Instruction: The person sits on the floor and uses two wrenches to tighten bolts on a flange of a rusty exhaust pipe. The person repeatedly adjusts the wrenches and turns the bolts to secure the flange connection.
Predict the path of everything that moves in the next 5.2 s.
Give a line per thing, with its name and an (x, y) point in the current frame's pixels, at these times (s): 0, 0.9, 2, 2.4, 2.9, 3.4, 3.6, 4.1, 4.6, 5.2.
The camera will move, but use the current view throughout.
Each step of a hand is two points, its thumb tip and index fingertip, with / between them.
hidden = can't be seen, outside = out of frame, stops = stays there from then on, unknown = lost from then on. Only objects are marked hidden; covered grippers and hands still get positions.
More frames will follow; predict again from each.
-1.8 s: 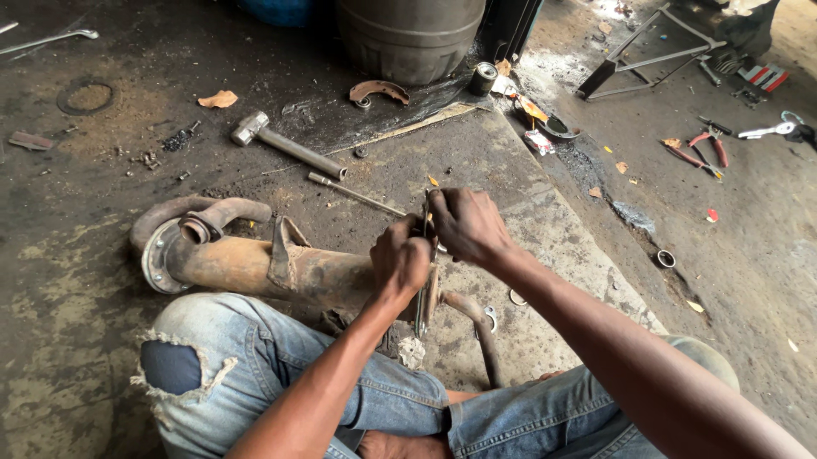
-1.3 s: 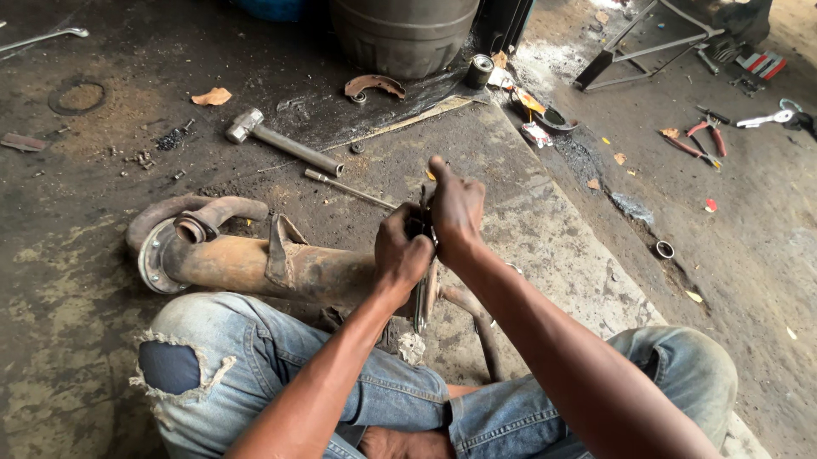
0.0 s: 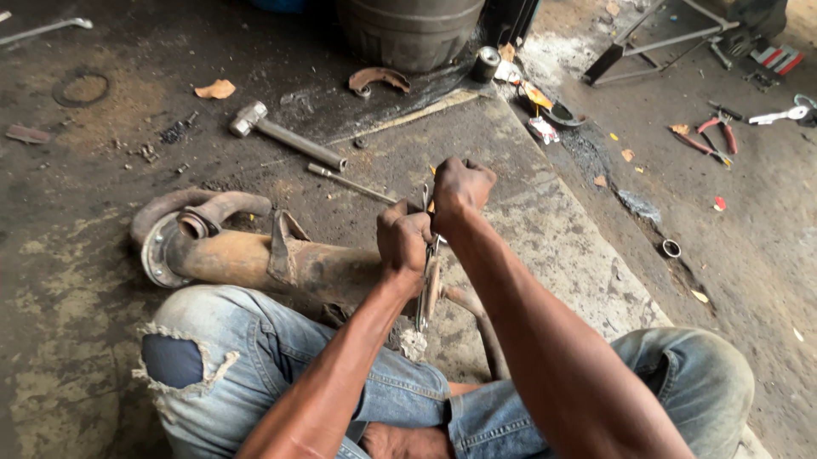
small silver combination wrench: (425, 201) (424, 199) (426, 216) (425, 221) (429, 217) (428, 222) (430, 216) (427, 224) (431, 208) (428, 214)
left hand: (425, 228)/(421, 232) (427, 216)/(424, 227) (415, 183)/(423, 219) (413, 184)/(420, 213) (413, 184)/(416, 221) (413, 185)/(428, 221) (419, 188)/(430, 217) (421, 186)/(431, 228) (415, 183)/(424, 229) (413, 181)/(426, 233)
right hand: (451, 169)/(453, 174) (443, 171)/(439, 189) (433, 168)/(446, 197) (432, 174)/(450, 198) (449, 178)/(446, 187) (450, 179)/(438, 191) (451, 184)/(440, 194) (450, 169)/(455, 189) (445, 176)/(448, 202) (444, 190)/(456, 216)

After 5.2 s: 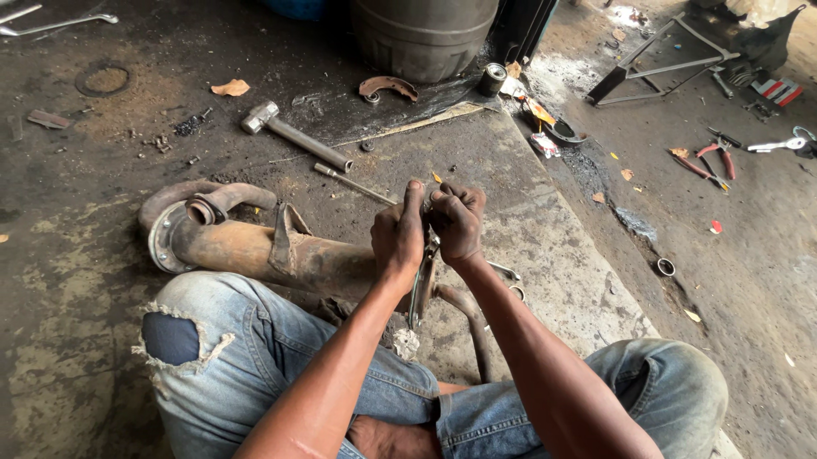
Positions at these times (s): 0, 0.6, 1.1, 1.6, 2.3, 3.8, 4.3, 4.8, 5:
left hand: (413, 183)/(421, 233) (411, 182)/(418, 226) (412, 187)/(422, 224) (413, 189)/(418, 226) (413, 190)/(419, 226) (427, 191)/(425, 225) (422, 228)/(420, 229) (427, 227)/(426, 228) (425, 214)/(429, 229)
right hand: (441, 193)/(451, 218) (441, 187)/(449, 212) (434, 189)/(449, 208) (432, 192)/(447, 200) (445, 185)/(437, 197) (445, 246)/(427, 229) (443, 244)/(436, 233) (443, 241)/(431, 230) (438, 247)/(430, 230)

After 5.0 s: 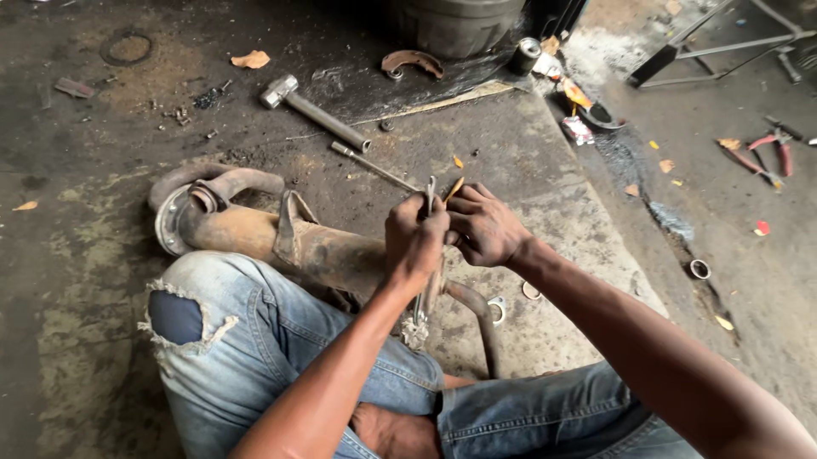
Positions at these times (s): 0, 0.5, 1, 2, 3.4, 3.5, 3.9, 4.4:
small silver combination wrench: (430, 198) (431, 205) (432, 206) (412, 253) (419, 240) (412, 249) (419, 226) (423, 226)
steel ring wrench: (449, 238) (446, 242) (446, 242) (438, 259) stops
left hand: (440, 208)/(443, 224) (438, 224)/(446, 224) (439, 228)/(448, 219) (421, 270)/(426, 259) (422, 264)/(425, 258) (420, 268)/(425, 266) (426, 248)/(433, 239) (422, 251)/(433, 232)
right hand: (454, 241)/(446, 223) (482, 223)/(446, 225) (487, 225)/(466, 224) (455, 279)/(434, 279) (444, 263)/(437, 257) (444, 264)/(435, 255) (454, 271)/(430, 257) (443, 280)/(429, 262)

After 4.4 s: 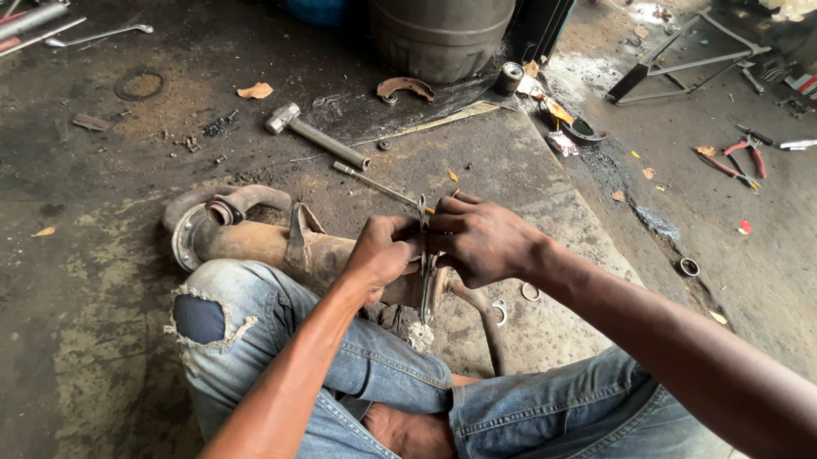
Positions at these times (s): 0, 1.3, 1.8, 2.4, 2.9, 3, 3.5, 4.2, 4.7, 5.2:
small silver combination wrench: (423, 219) (421, 233) (424, 231) (418, 233) (421, 249) (422, 252) (418, 253) (412, 263) (387, 239) (417, 212)
steel ring wrench: (434, 255) (436, 240) (434, 228) (438, 250) (433, 257) (433, 258) (431, 257) (433, 261) (435, 232) (431, 236)
left hand: (423, 242)/(432, 226) (424, 205)/(433, 204) (430, 272)/(411, 208) (430, 262)/(430, 246) (420, 189)/(412, 220) (415, 193)/(410, 221) (412, 202)/(417, 227) (399, 237)/(408, 270) (406, 244)/(409, 229) (410, 227)/(433, 209)
right hand: (443, 267)/(430, 250) (445, 162)/(447, 161) (433, 181)/(437, 201) (440, 182)/(447, 175) (444, 196)/(452, 177) (444, 195)/(452, 178) (449, 191)/(448, 180) (447, 197)/(438, 177) (437, 189)/(439, 181) (440, 190)/(440, 183)

